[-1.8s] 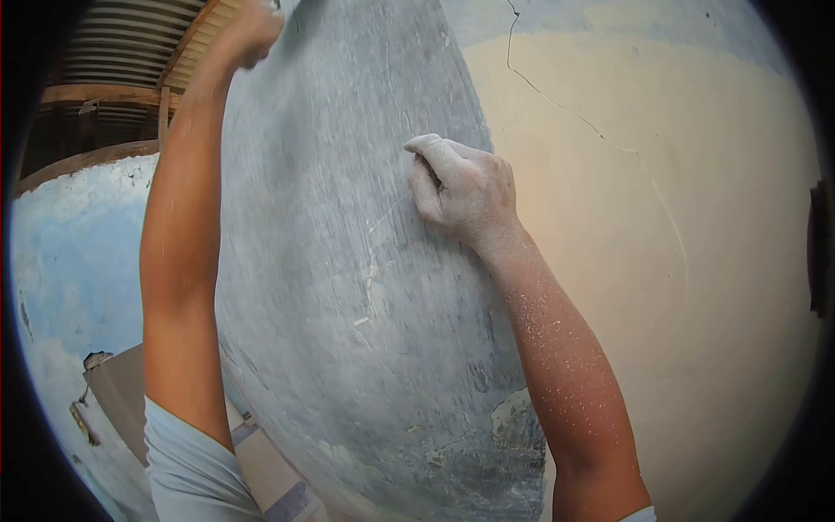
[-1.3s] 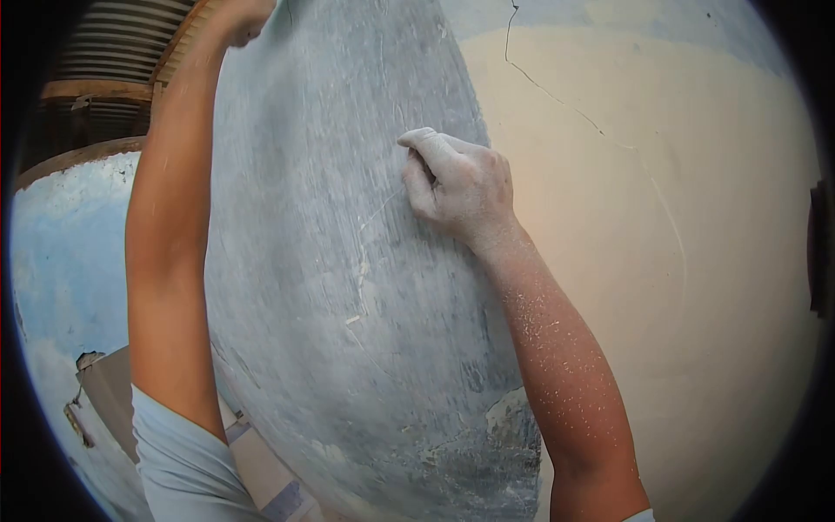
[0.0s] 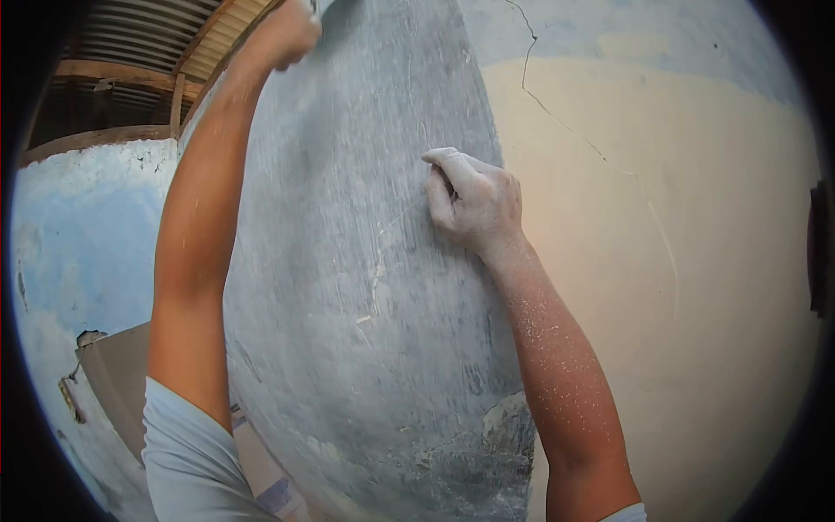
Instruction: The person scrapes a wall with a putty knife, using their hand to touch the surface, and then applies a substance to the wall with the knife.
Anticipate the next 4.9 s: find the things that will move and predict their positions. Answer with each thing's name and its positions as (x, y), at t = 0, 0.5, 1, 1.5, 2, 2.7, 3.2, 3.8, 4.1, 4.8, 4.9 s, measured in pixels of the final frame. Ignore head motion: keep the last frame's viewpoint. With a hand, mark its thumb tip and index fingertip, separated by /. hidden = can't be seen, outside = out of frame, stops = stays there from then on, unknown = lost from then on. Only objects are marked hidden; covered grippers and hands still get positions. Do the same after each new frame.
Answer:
metal trowel (putty knife): (317, 5) outside hidden hidden hidden outside hidden hidden hidden outside hidden
left hand: (313, 15)/(307, 30) (320, 0)/(311, 16) outside/(303, 10) outside/(315, 9) (319, 5)/(311, 24) (327, 4)/(315, 19) outside/(316, 5) outside/(337, 6) outside/(336, 5) outside/(360, 13) outside

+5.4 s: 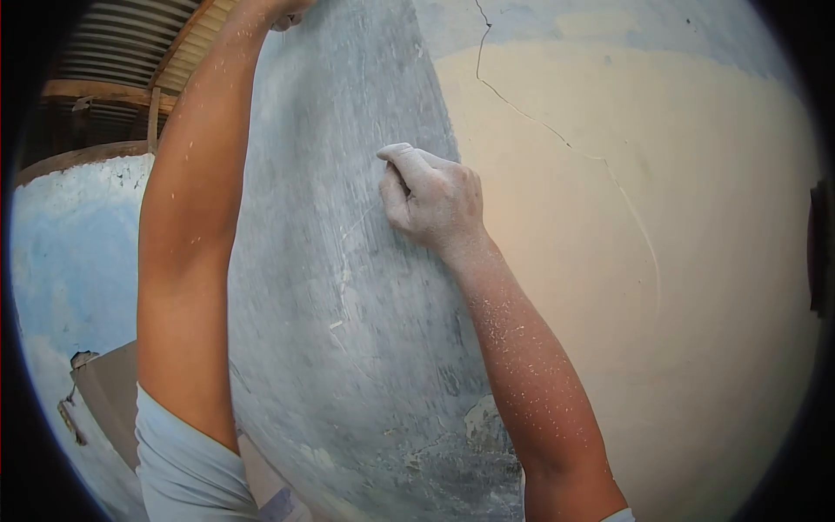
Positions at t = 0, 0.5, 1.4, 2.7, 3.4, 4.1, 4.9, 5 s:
metal trowel (putty knife): hidden hidden hidden hidden (262, 36) (268, 28) outside outside
left hand: outside/(301, 4) (316, 1)/(303, 15) (274, 27)/(266, 42) (263, 19)/(258, 32) (254, 62)/(247, 81) (266, 32)/(260, 46) outside outside
right hand: (397, 169)/(390, 157) (395, 173)/(386, 160) (395, 174)/(387, 161) (397, 174)/(389, 161) (395, 174)/(388, 160) (392, 169)/(387, 156) (481, 281)/(476, 273) (459, 410)/(459, 417)

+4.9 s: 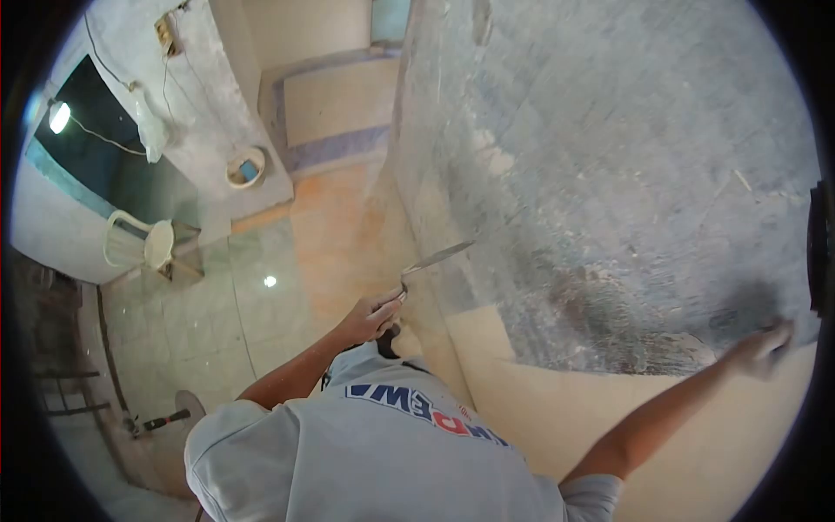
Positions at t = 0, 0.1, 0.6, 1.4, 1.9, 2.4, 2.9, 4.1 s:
metal trowel (putty knife): (433, 258) (425, 260) (428, 237) (475, 269) (478, 250) (485, 263) (494, 276) (513, 329)
left hand: (397, 303)/(409, 295) (393, 304)/(403, 292) (396, 281)/(404, 266) (434, 301)/(442, 292) (442, 285)/(449, 282) (445, 294)/(452, 295) (455, 303)/(460, 304) (460, 334)/(469, 321)
right hand: (786, 329)/(788, 316) (685, 322)/(674, 319) (474, 411)/(467, 415) (454, 388)/(453, 386) (458, 386)/(456, 384) (455, 388)/(455, 387) (449, 392)/(448, 391) (460, 356)/(497, 332)

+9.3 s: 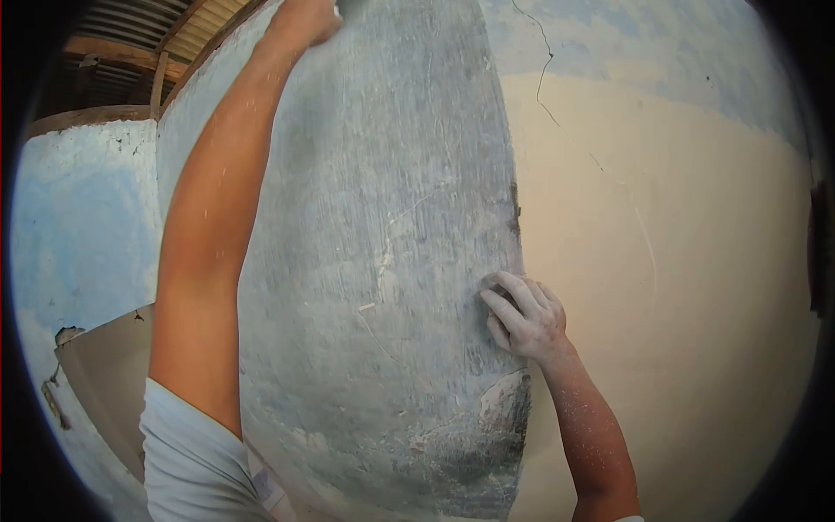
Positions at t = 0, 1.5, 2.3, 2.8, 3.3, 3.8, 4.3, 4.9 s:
metal trowel (putty knife): hidden hidden (379, 166) (329, 30) outside outside outside outside
left hand: (331, 15)/(329, 11) (333, 6)/outside (371, 149)/(373, 149) (326, 206)/(329, 178) (355, 321)/(346, 291) stops
right hand: (496, 312)/(493, 293) (500, 315)/(499, 298) (361, 190)/(368, 143) (361, 93)/(362, 54) (340, 9)/(348, 5) outside outside outside

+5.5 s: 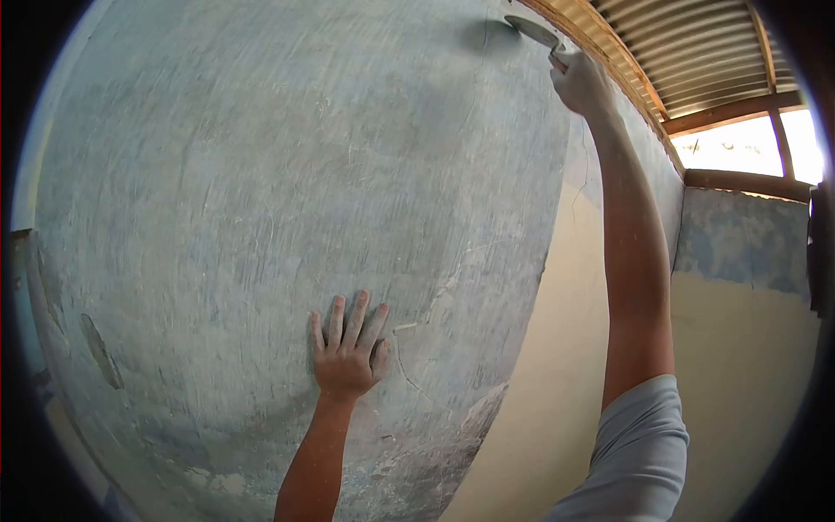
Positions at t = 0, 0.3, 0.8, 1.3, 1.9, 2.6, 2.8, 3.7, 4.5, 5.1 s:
metal trowel (putty knife): (536, 33) (538, 26) (535, 23) (531, 27) (526, 18) (527, 40) (526, 37) (525, 42) (529, 23) (533, 28)
right hand: (557, 65)/(558, 62) (556, 55)/(558, 55) (556, 52)/(554, 50) (548, 63)/(549, 60) (545, 51)/(544, 47) (542, 77)/(545, 75) (542, 72)/(547, 74) (540, 82)/(542, 80) (543, 49)/(542, 45) (545, 57)/(544, 48)

